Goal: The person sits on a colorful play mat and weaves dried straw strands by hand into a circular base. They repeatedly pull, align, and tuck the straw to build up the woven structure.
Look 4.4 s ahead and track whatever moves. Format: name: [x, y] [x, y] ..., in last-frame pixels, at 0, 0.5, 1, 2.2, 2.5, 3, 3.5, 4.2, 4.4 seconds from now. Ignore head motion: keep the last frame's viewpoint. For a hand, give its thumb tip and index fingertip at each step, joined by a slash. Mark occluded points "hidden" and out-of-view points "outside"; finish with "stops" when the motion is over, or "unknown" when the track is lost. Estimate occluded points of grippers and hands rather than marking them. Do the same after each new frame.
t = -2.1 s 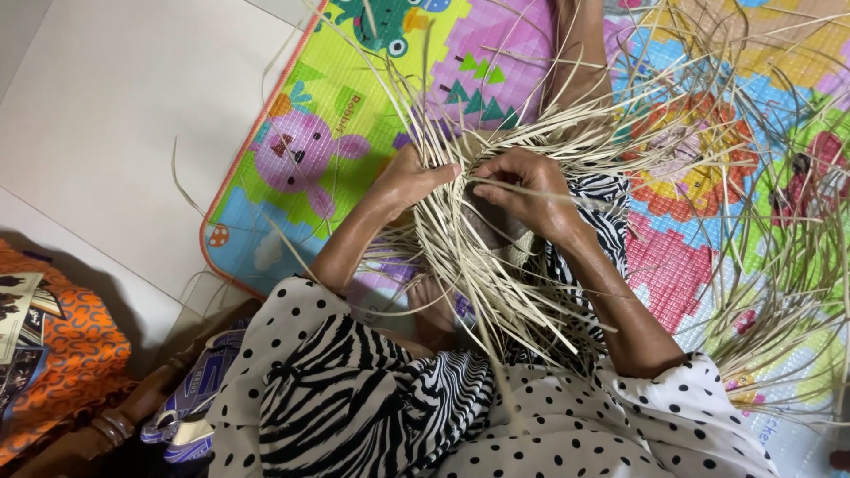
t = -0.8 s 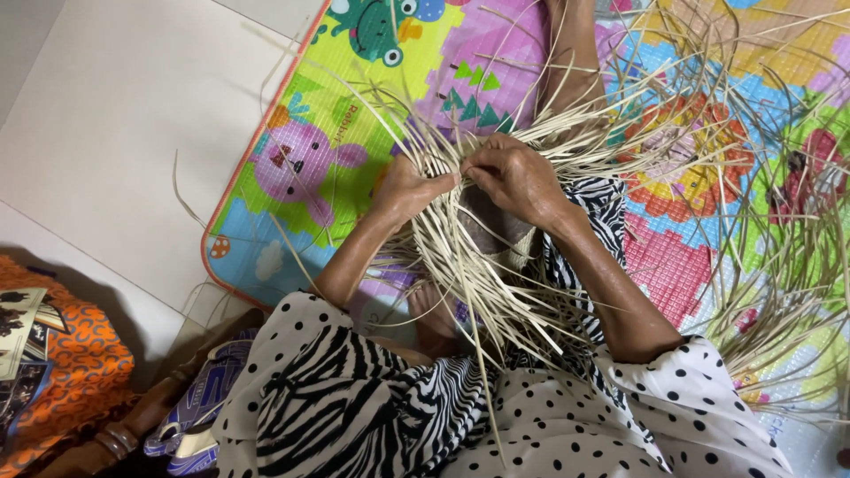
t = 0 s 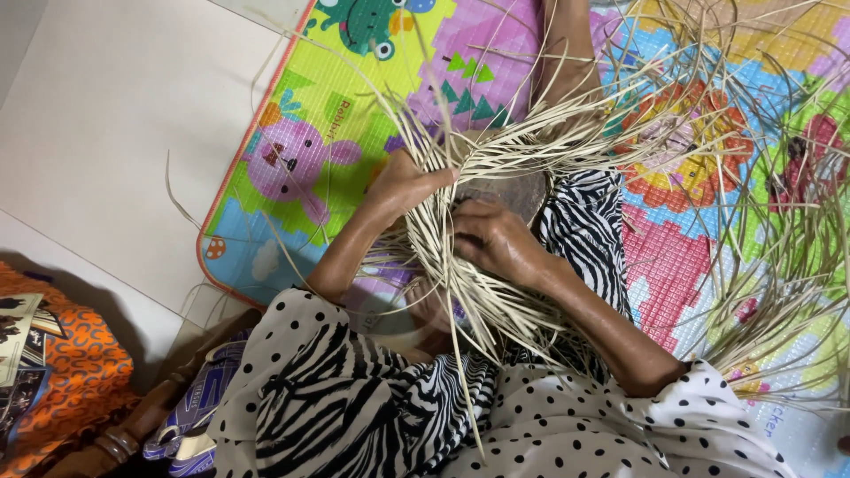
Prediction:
left hand: [452, 187]/[427, 178] [452, 181]/[424, 180] [442, 192]/[433, 176] [446, 190]/[436, 179] [455, 188]/[447, 178] [456, 192]/[435, 201] [467, 184]/[431, 196] [464, 170]/[433, 194] [454, 170]/[430, 176]
right hand: [452, 240]/[450, 238] [494, 174]/[482, 173] [488, 172]/[476, 180] [463, 192]/[473, 196] [466, 158]/[473, 159] unknown

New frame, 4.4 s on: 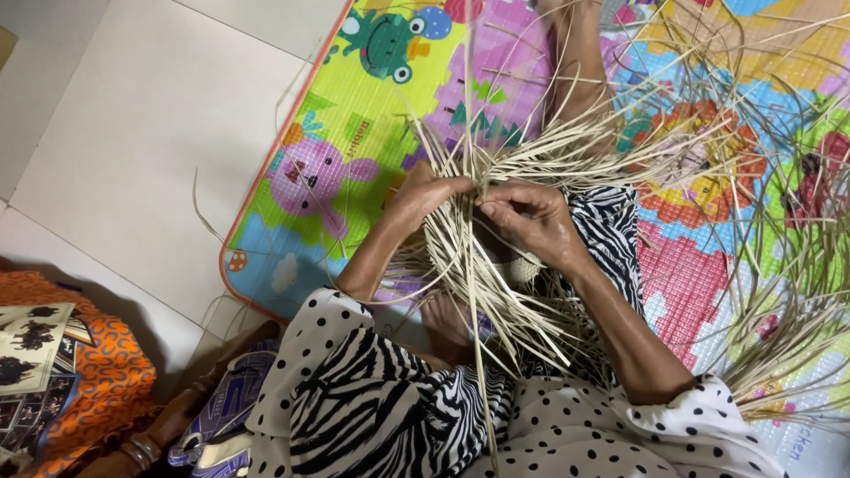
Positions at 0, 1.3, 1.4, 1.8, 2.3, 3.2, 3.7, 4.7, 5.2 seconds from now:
left hand: [467, 182]/[443, 188] [424, 196]/[426, 193] [423, 196]/[421, 194] [420, 195]/[425, 194] [432, 194]/[425, 209] [445, 195]/[440, 200] [440, 192]/[436, 202] [445, 197]/[441, 196] [445, 191]/[445, 195]
right hand: [483, 208]/[477, 202] [446, 201]/[426, 181] [478, 179]/[473, 164] [472, 184]/[469, 177] [481, 164]/[494, 163] [474, 209]/[477, 191] [469, 213]/[464, 187] [439, 201]/[445, 192] [449, 184]/[449, 184]

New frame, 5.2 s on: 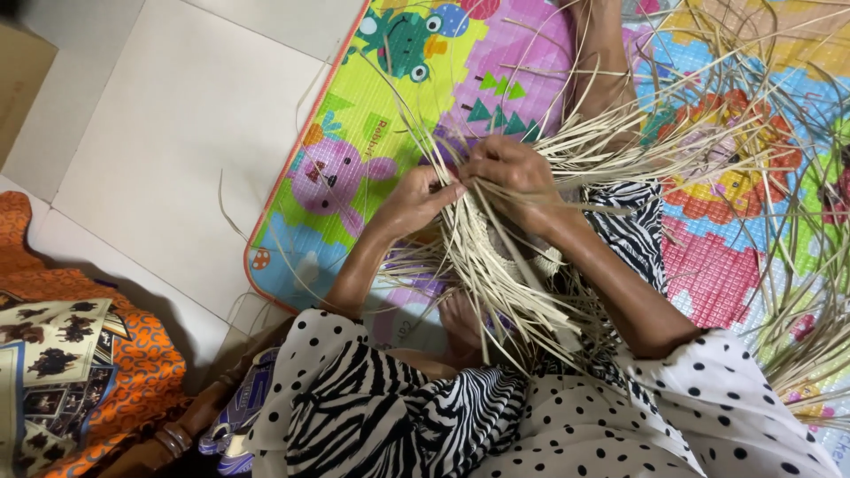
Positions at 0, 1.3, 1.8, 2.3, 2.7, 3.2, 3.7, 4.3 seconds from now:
left hand: [463, 187]/[463, 191] [466, 185]/[462, 195] [476, 179]/[463, 194] [470, 182]/[470, 184] [476, 183]/[469, 193] [475, 188]/[475, 177] [476, 186]/[460, 201] [480, 177]/[470, 180]
right hand: [467, 180]/[467, 180] [473, 194]/[474, 187] [464, 172]/[473, 144] [475, 206]/[477, 199] [479, 185]/[477, 178] [472, 178]/[479, 160] [486, 198]/[483, 193] [492, 181]/[489, 173]

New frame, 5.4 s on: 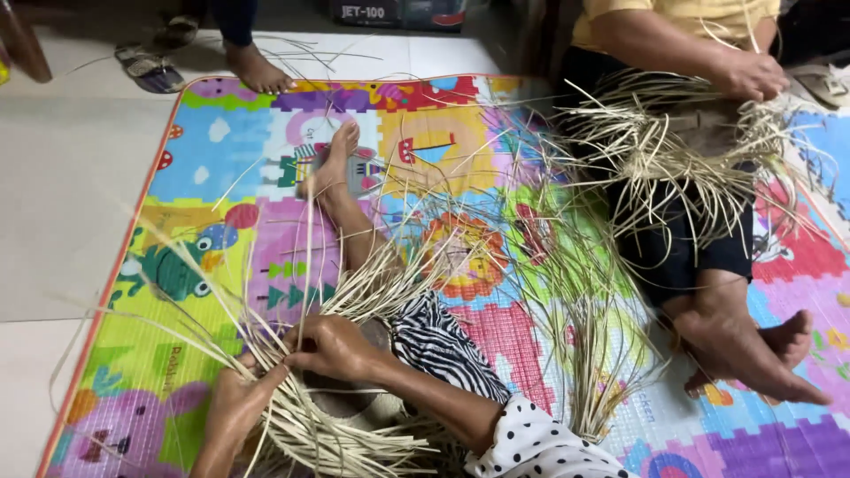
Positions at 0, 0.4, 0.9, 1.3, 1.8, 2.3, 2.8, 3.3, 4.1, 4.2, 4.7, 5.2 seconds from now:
partly woven straw basket on a round form: [335, 382] [329, 387] [321, 384] [325, 384] [322, 387] [323, 387] [330, 384] [325, 385] [318, 380] [317, 381] [320, 379] [315, 386]
left hand: [287, 367]/[280, 360] [284, 362]/[284, 348] [286, 361]/[274, 382] [289, 363]/[281, 360] [289, 359]/[276, 372] [289, 345]/[272, 383] [278, 369]/[264, 375] [277, 365]/[270, 370] [291, 353]/[285, 353] [294, 348]/[289, 343] [275, 344]/[259, 354] [233, 387]/[227, 395]
right hand: [287, 365]/[286, 355] [293, 358]/[285, 350] [289, 349]/[290, 340] [302, 350]/[290, 348] [282, 346]/[282, 340] [301, 358]/[292, 354] [323, 346]/[315, 344] [284, 330]/[284, 327] [267, 321]/[280, 317] [269, 348]/[262, 349] outside [341, 419]/[313, 431]

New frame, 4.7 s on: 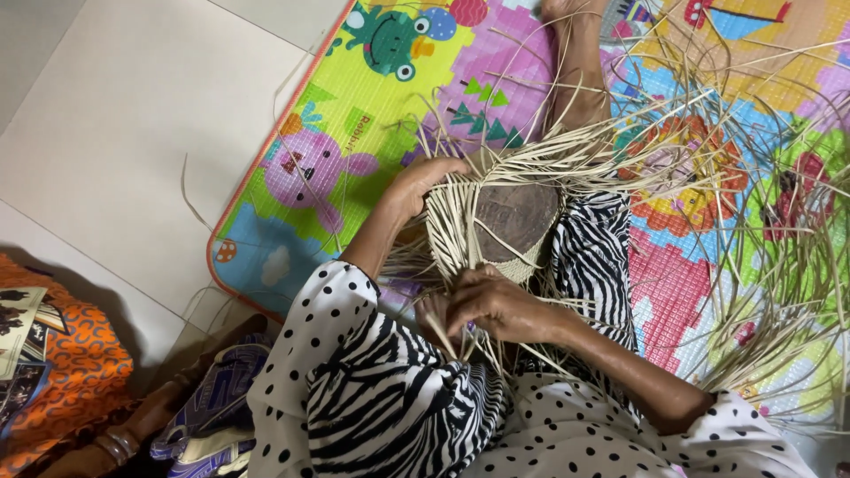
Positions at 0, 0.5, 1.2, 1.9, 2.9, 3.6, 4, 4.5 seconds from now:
left hand: [466, 167]/[441, 168] [432, 181]/[414, 185] [438, 192]/[437, 199] [437, 191]/[437, 194] [428, 199]/[427, 198] [434, 200]/[432, 197] [436, 193]/[436, 189] [439, 198]/[434, 190]
right hand: [470, 317]/[447, 336] [507, 269]/[480, 262] [463, 229]/[463, 204] [459, 218]/[450, 186] [423, 190]/[430, 182] [437, 191]/[432, 186] [426, 180]/[430, 162] [436, 192]/[448, 188]

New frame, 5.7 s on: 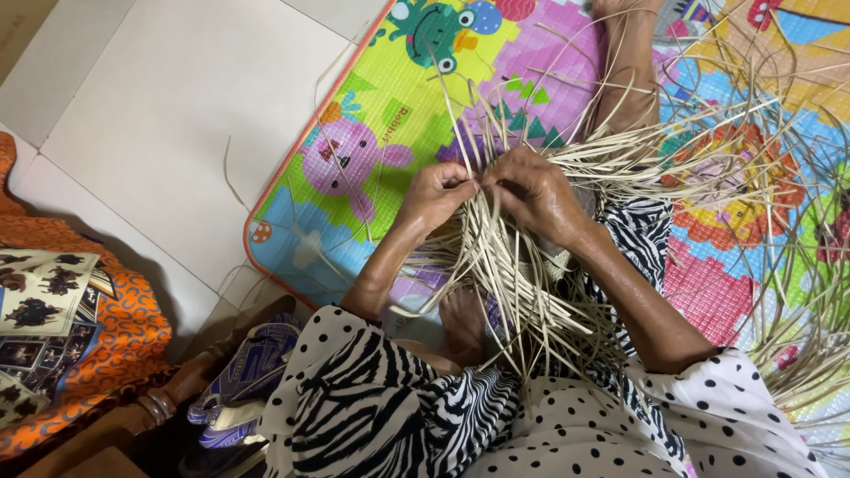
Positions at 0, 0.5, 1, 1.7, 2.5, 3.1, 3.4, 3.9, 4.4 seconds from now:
left hand: [475, 187]/[476, 185] [481, 187]/[482, 185] [483, 184]/[484, 173] [492, 191]/[483, 197] [482, 186]/[477, 199] [480, 185]/[478, 196] [481, 175]/[479, 191] [487, 185]/[482, 190] [484, 182]/[473, 185]
right hand: [489, 190]/[487, 182] [488, 185]/[485, 180] [474, 183]/[489, 166] [478, 170]/[484, 169] [481, 161]/[487, 158] [479, 163]/[486, 168] [498, 207]/[491, 207] [499, 174]/[492, 179] [500, 147]/[500, 149]

